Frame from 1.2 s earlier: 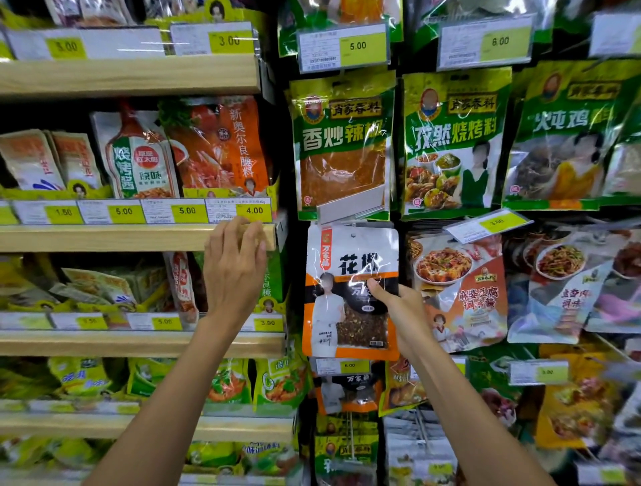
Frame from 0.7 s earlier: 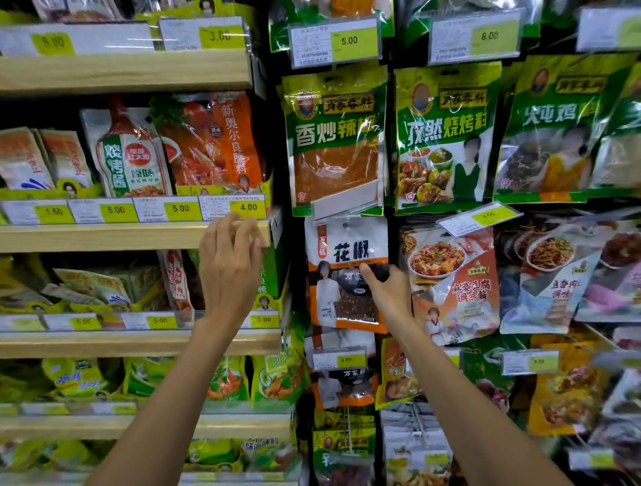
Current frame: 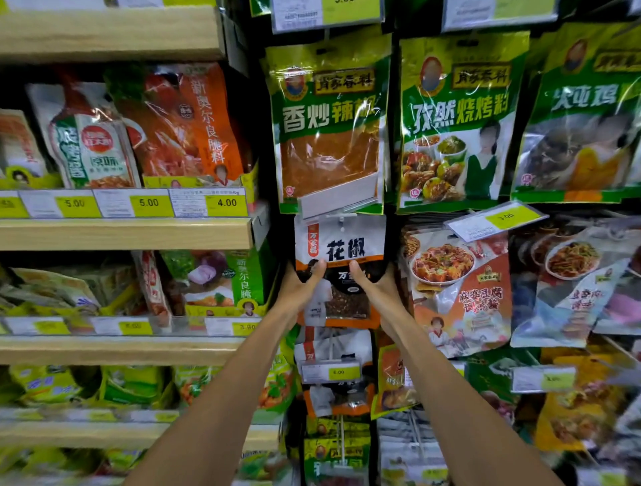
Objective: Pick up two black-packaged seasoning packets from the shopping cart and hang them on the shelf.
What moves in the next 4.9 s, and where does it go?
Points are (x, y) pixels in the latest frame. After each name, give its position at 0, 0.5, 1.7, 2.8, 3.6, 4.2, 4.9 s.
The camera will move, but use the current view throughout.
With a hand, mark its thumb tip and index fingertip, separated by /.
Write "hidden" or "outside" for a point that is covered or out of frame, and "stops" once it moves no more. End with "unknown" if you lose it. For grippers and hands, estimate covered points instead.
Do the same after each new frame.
left hand: (326, 258)/(304, 249) (326, 258)/(304, 248) (393, 300)/(381, 279) (447, 294)/(414, 259) (451, 310)/(417, 268) (459, 321)/(440, 304) outside
right hand: (346, 260)/(373, 249) (349, 260)/(366, 248) (466, 294)/(479, 278) (455, 292)/(486, 257) (462, 295)/(498, 263) (534, 302)/(533, 282) outside

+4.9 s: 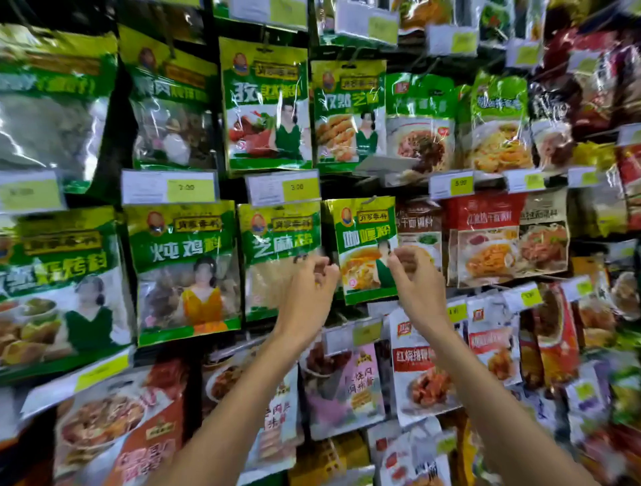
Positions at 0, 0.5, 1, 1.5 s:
left hand: (335, 261)/(334, 257) (350, 230)/(311, 234) (352, 232)/(321, 225) (360, 240)/(328, 231)
right hand: (389, 253)/(390, 251) (371, 226)/(377, 235) (382, 230)/(374, 223) (385, 236)/(381, 228)

